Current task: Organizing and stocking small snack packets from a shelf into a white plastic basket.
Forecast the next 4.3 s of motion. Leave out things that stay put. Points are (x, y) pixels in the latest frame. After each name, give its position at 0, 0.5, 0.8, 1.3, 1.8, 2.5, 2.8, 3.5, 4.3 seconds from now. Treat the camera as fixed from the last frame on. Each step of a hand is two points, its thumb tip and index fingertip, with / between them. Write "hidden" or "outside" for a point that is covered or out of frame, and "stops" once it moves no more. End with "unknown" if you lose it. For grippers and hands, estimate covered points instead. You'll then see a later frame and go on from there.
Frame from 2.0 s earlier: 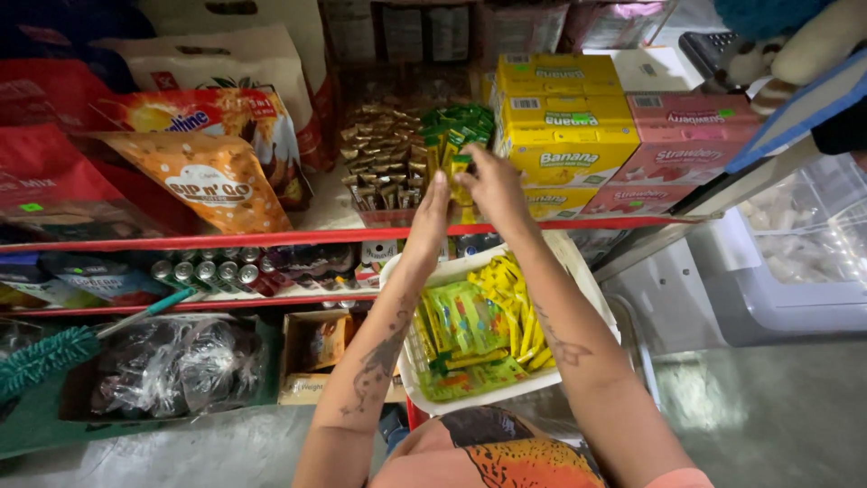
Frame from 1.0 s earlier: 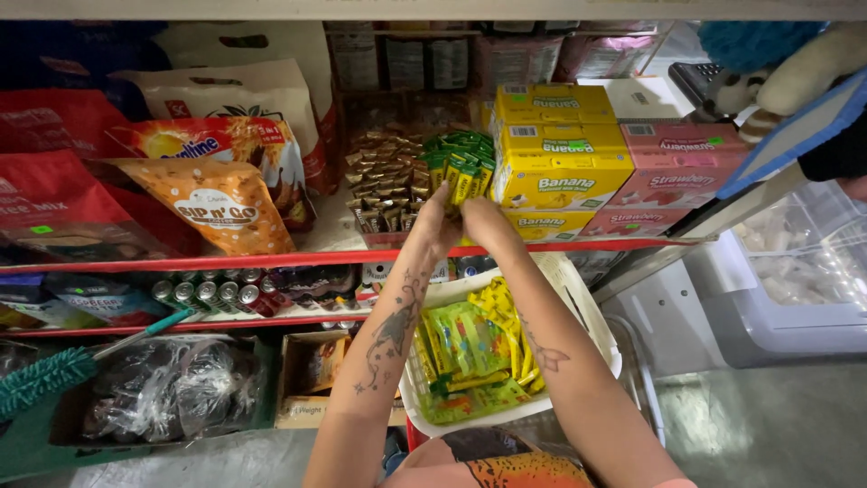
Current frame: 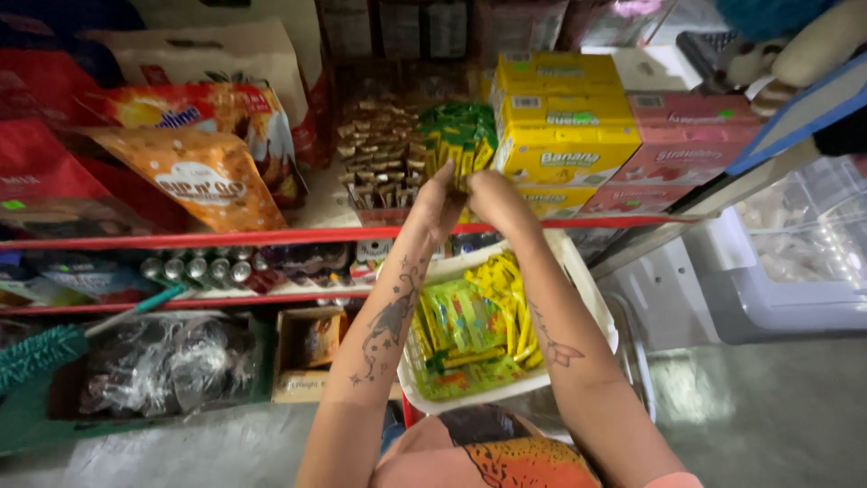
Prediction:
yellow and green stick sachet: hidden hidden hidden (485, 283) (474, 270) (487, 226) (454, 159) (439, 170) (447, 168)
left hand: (446, 161)/(471, 166) (460, 268)/(470, 259) (462, 284)/(471, 279) (477, 282)/(485, 301) (469, 261)/(456, 247) (487, 235)/(476, 229) (458, 184)/(448, 161) (425, 169)/(447, 164) (469, 293)/(472, 291)
right hand: (477, 199)/(470, 194) (511, 293)/(497, 288) (519, 314)/(512, 305) (500, 283)/(494, 255) (487, 282)/(479, 285) (482, 236)/(488, 218) (453, 156)/(454, 155) (439, 174)/(444, 169) (482, 288)/(481, 287)

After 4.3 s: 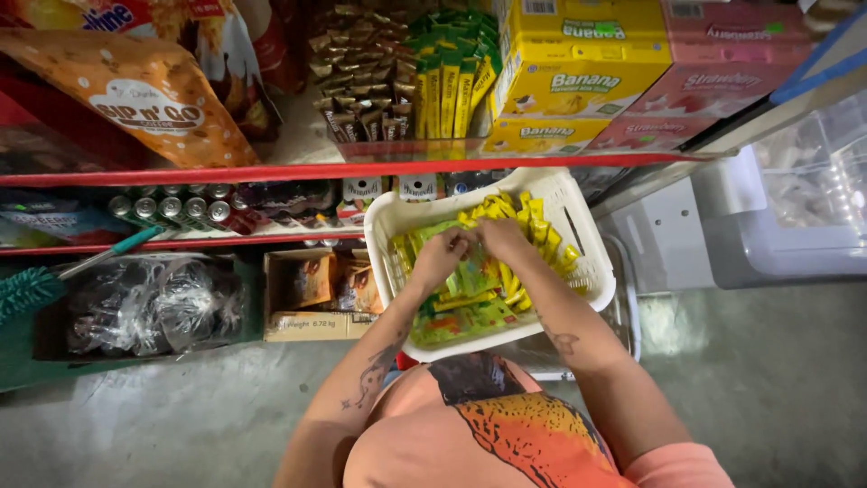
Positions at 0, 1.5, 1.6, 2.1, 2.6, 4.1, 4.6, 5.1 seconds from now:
yellow and green stick sachet: hidden (464, 116) (460, 113) (455, 92) (451, 92) (474, 94) hidden hidden
yellow and green stick sachet: hidden hidden hidden hidden hidden (511, 194) (508, 100) (477, 90)
left hand: (467, 242)/(470, 240) (454, 104)/(453, 96) (447, 98)/(448, 94) (462, 102)/(444, 96) (460, 96)/(451, 91) (460, 193)/(480, 186) (514, 118)/(506, 89) (485, 108)/(468, 100)
right hand: (481, 235)/(479, 234) (473, 113)/(464, 86) (473, 88)/(463, 110) (447, 141)/(453, 140) (448, 135)/(454, 131) (554, 196)/(562, 195) (546, 111)/(563, 61) (502, 79)/(487, 77)

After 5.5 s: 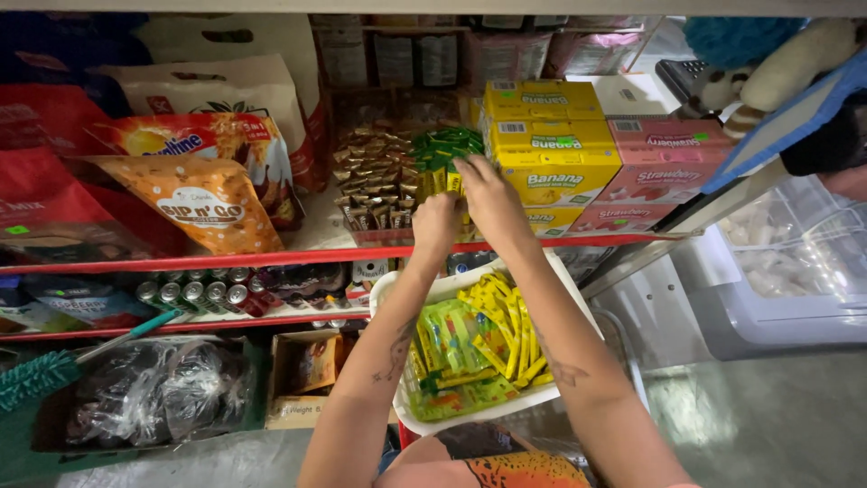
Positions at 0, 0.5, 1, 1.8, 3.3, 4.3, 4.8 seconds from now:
yellow and green stick sachet: hidden hidden hidden (469, 249) (450, 200) stops
left hand: (460, 202)/(456, 207) (473, 217)/(464, 217) (447, 286)/(452, 279) (461, 252)/(460, 241) (440, 215)/(424, 203) (454, 328)/(454, 321) (457, 311)/(454, 312)
right hand: (473, 187)/(462, 164) (473, 315)/(466, 308) (480, 317)/(480, 308) (455, 275)/(457, 259) (434, 238)/(440, 231) (487, 320)/(470, 298) (480, 291)/(488, 285)

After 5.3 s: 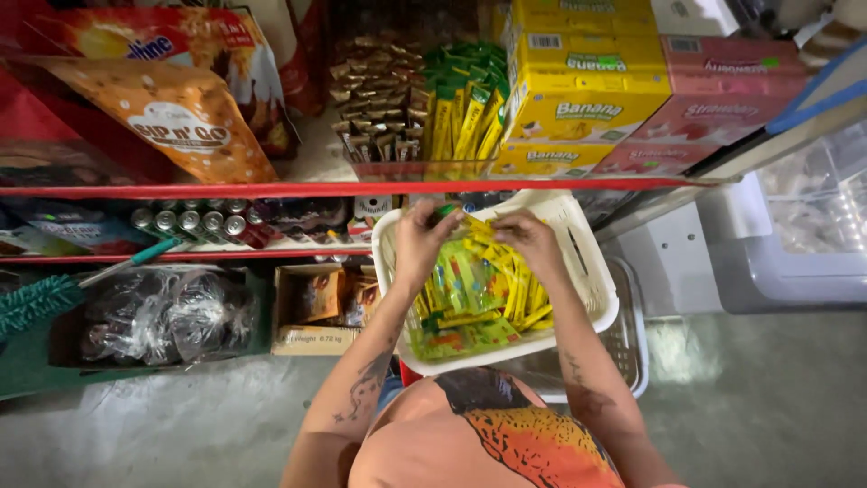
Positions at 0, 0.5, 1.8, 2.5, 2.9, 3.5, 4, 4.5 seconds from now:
yellow and green stick sachet: (473, 224) (463, 126) (461, 122) (461, 122) hidden hidden hidden hidden
yellow and green stick sachet: hidden hidden hidden (485, 221) (481, 169) (450, 115) (458, 116) (458, 112)
left hand: (458, 216)/(458, 207) (456, 129)/(447, 113) (466, 208)/(456, 214) (451, 223)/(445, 214) (480, 164)/(471, 148) (446, 146)/(450, 131) (448, 163)/(451, 147) (444, 161)/(444, 162)
right hand: (497, 234)/(497, 226) (462, 131)/(464, 118) (482, 204)/(476, 203) (515, 210)/(519, 205) (496, 187)/(505, 166) (462, 129)/(463, 134) (471, 159)/(469, 159) (475, 175)/(470, 167)

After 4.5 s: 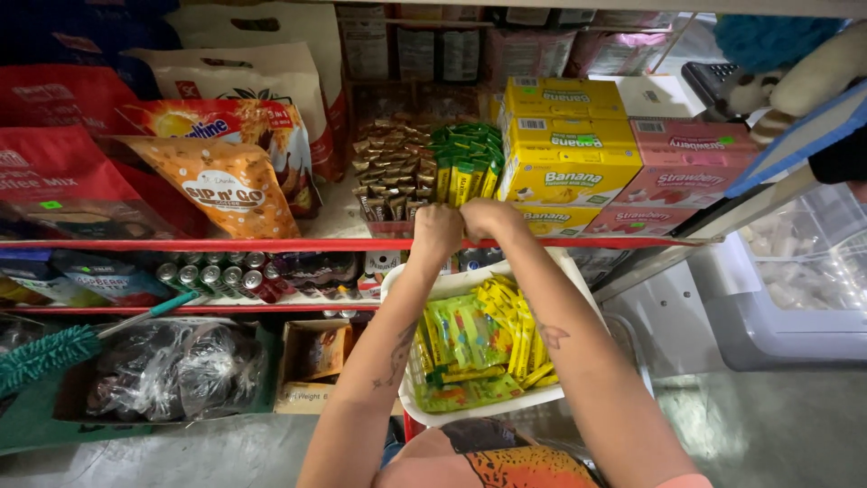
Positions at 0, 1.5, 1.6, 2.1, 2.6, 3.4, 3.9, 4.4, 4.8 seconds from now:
left hand: (451, 228)/(450, 230) (489, 237)/(485, 216) (491, 233)/(480, 216) (473, 225)/(470, 221) (481, 226)/(473, 219) (491, 227)/(473, 209) (493, 226)/(478, 210) (504, 222)/(474, 210) (506, 221)/(474, 211)
right hand: (478, 240)/(474, 234) (490, 213)/(483, 209) (501, 211)/(490, 199) (482, 204)/(477, 184) (480, 197)/(479, 176) (473, 199)/(468, 189) (474, 199)/(467, 188) (451, 172)/(441, 99) (447, 182)/(441, 122)

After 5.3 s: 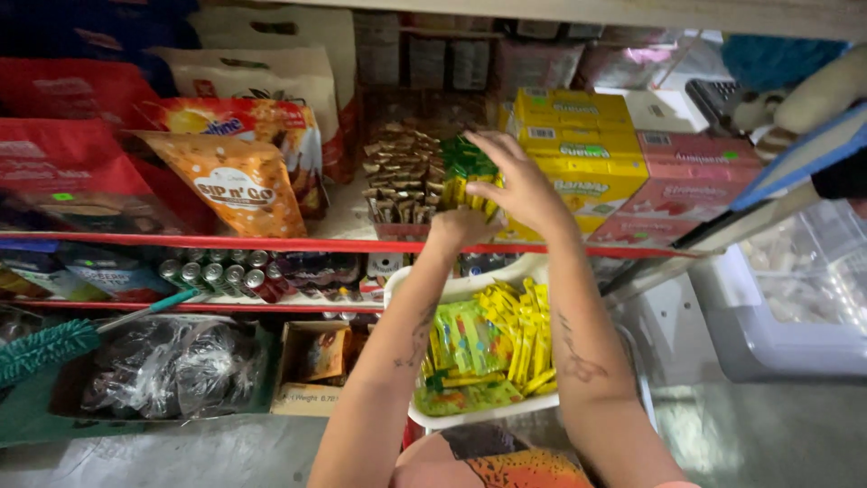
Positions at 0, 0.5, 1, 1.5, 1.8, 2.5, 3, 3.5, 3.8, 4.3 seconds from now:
yellow and green stick sachet: hidden hidden hidden (507, 288) (494, 253) (497, 203) (489, 203) (477, 193) (465, 188) (467, 189)
left hand: (506, 225)/(484, 188) (513, 222)/(487, 230) (502, 295)/(493, 291) (470, 288)/(468, 285) (476, 250)/(475, 242) (503, 190)/(483, 179) (497, 191)/(484, 189) (496, 197)/(479, 202) (483, 204)/(472, 205) (473, 216)/(469, 208)
right hand: (469, 190)/(468, 132) (543, 260)/(538, 231) (490, 308)/(487, 302) (532, 273)/(533, 269) (536, 267)/(543, 261) (511, 231)/(506, 212) (501, 239)/(496, 217) (508, 283)/(502, 283) (524, 320)/(522, 318) (533, 323)/(532, 316)

